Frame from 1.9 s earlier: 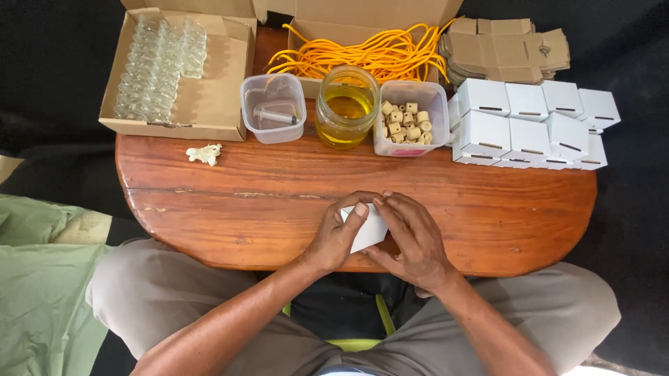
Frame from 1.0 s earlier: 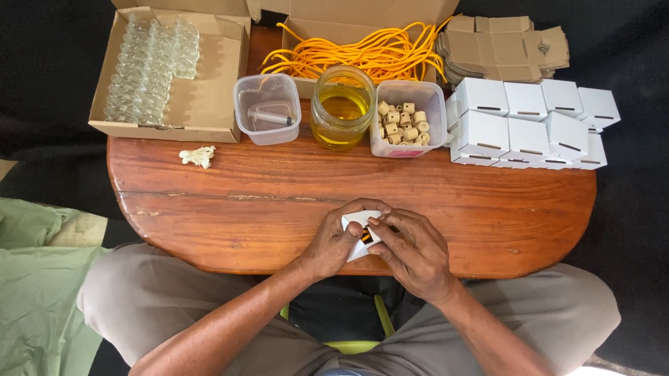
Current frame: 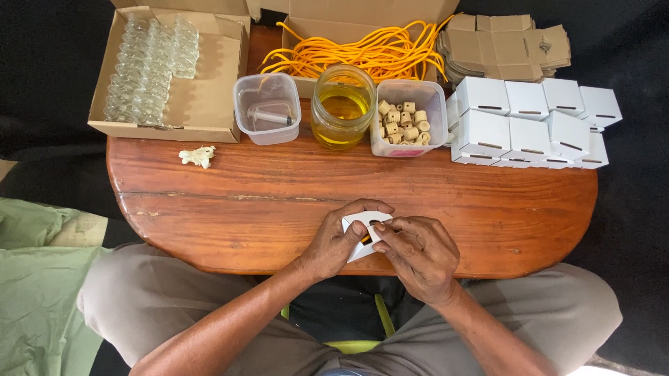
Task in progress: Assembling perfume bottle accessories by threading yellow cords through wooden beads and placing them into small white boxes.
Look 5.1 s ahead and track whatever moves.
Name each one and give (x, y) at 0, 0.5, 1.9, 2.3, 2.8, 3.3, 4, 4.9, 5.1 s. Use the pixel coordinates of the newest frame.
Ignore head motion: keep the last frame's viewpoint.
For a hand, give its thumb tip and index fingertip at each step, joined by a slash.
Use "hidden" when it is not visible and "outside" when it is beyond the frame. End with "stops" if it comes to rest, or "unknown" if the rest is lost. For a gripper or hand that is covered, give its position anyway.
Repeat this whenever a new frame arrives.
small white cardboard box: (365, 233) (372, 234) (398, 242) (401, 252) (427, 245) (457, 226) outside (659, 145) (653, 143)
left hand: (362, 218)/(392, 205) (398, 241)/(400, 213) (369, 216)/(389, 209) (391, 250)/(397, 245) (396, 215)/(395, 206) (413, 185)/(421, 201) (371, 218)/(377, 215) (386, 220)/(390, 215) (435, 226)/(435, 217)
right hand: (379, 238)/(380, 225) (385, 229)/(385, 216) (377, 252)/(391, 217) (393, 227)/(390, 226) (422, 217)/(405, 204) (441, 215)/(432, 183) outside (631, 149)/(633, 142) (624, 146)/(630, 141)

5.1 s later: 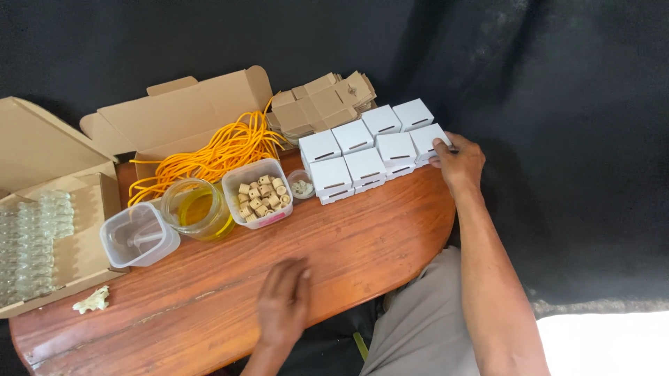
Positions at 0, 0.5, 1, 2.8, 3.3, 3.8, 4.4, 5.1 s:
small white cardboard box: (429, 141) (427, 139) (426, 136) (414, 151) stops
left hand: (306, 272)/(308, 263) (340, 202)/(344, 186) (347, 212)/(356, 195) (262, 285)/(268, 281) (70, 240)/(66, 232) (45, 247)/(51, 234) (53, 230)/(50, 236) (51, 235)/(34, 237)
right hand: (435, 140)/(442, 133) (411, 158)/(432, 126) (415, 147)/(437, 117) unknown

